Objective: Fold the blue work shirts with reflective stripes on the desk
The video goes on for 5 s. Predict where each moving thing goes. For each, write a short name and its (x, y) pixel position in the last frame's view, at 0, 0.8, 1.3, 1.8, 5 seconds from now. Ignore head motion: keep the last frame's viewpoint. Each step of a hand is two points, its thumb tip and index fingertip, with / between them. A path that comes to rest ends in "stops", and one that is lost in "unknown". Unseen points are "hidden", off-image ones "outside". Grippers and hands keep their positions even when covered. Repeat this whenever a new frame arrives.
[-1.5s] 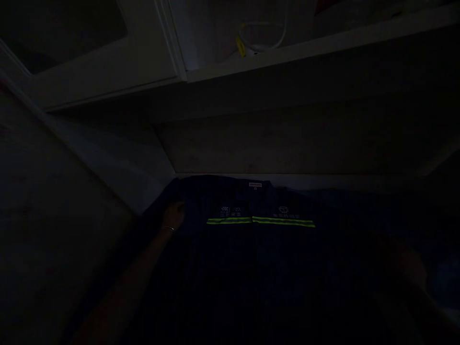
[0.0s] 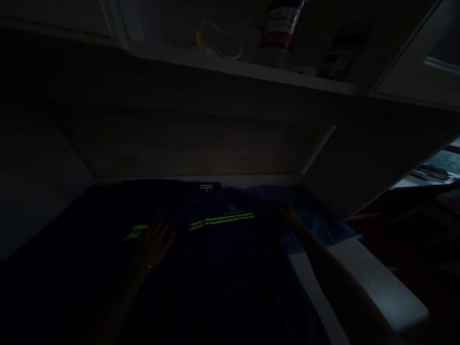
blue work shirt with thin reflective stripes and white collar label: (224, 268) (228, 269) (224, 265) (220, 264) (218, 245)
left hand: (171, 236)/(168, 223) (173, 235)/(169, 224) (172, 235)/(169, 223) (173, 235)/(169, 223) (154, 210)/(148, 221)

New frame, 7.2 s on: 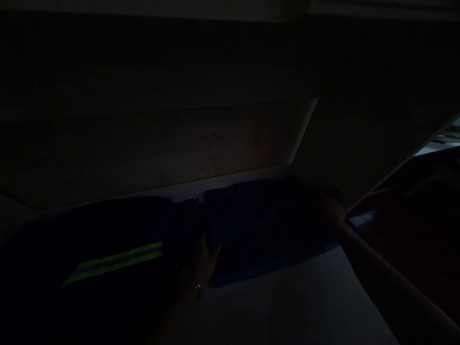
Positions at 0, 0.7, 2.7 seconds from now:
left hand: (218, 242)/(209, 230) (239, 300)/(239, 272) outside
right hand: (314, 198)/(316, 192) (306, 235)/(302, 222) (180, 252)/(180, 250)

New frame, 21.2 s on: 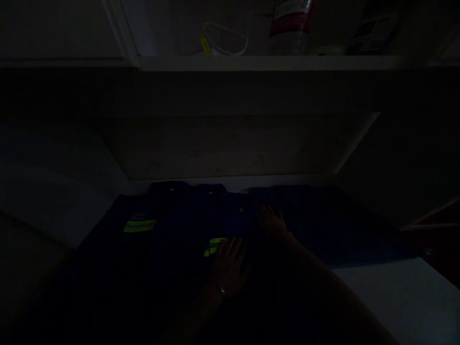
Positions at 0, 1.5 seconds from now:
blue work shirt with wide reflective stripes: (230, 273) (232, 296)

